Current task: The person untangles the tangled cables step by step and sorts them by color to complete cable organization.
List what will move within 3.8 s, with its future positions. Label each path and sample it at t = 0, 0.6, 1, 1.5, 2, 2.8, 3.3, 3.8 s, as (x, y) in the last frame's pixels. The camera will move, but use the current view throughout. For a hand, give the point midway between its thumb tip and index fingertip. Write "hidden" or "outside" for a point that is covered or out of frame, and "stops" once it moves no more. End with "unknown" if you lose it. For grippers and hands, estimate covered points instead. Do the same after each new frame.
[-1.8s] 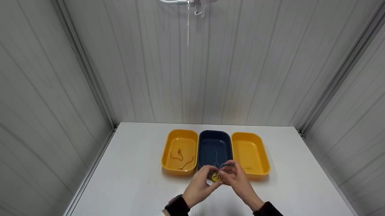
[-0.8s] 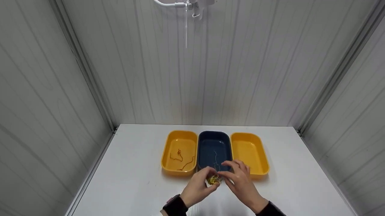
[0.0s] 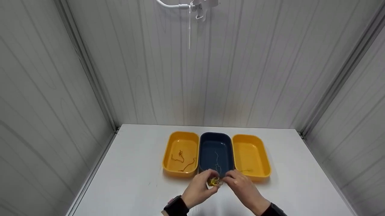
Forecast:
tangled cable bundle: (214, 181) (211, 184) (211, 187) (209, 184) (207, 186) (206, 183) (197, 188) (198, 188)
thin gray cable: hidden (222, 179) (225, 178) (226, 177) (226, 176) (228, 174) (237, 152) (229, 158)
left hand: (218, 181) (214, 184) (214, 188) (211, 186) (210, 188) (205, 187) (198, 192) (200, 193)
right hand: (222, 181) (226, 178) (230, 174) (235, 171) (240, 169) (245, 165) (256, 161) (245, 161)

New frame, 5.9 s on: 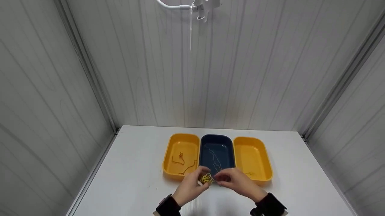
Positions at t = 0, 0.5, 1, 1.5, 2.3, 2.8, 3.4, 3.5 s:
tangled cable bundle: (206, 179) (206, 180) (203, 181) (201, 183) (194, 182) (190, 185) (192, 189) (194, 189)
thin gray cable: hidden (218, 176) (225, 170) (228, 169) (228, 170) (246, 157) (236, 156) (235, 157)
left hand: (209, 178) (208, 179) (206, 183) (204, 185) (195, 186) (189, 191) (194, 193) (196, 193)
right hand: (213, 181) (223, 175) (233, 166) (240, 159) (247, 159) (260, 154) (250, 156) (246, 158)

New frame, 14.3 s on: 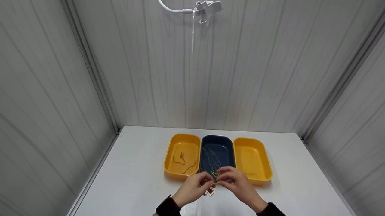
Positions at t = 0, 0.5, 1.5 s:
red cable: hidden (201, 172) (186, 161)
red cable: (211, 191) (209, 188) (204, 198)
left hand: (212, 181) (208, 177) (197, 165)

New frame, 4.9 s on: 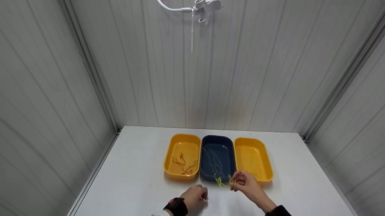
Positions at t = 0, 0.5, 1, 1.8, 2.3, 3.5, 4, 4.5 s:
red cable: (205, 199) (196, 168) (187, 160) (185, 162) stops
yellow cable: (222, 182) (222, 182) (223, 182) (221, 179) (224, 181) (235, 167) (253, 169) (250, 172)
left hand: (202, 200) (195, 168) (183, 159) (201, 165) (219, 182) (218, 171) (216, 179) (213, 185)
right hand: (228, 179) (227, 177) (227, 178) (227, 175) (227, 176) (240, 166) (253, 163) (257, 166)

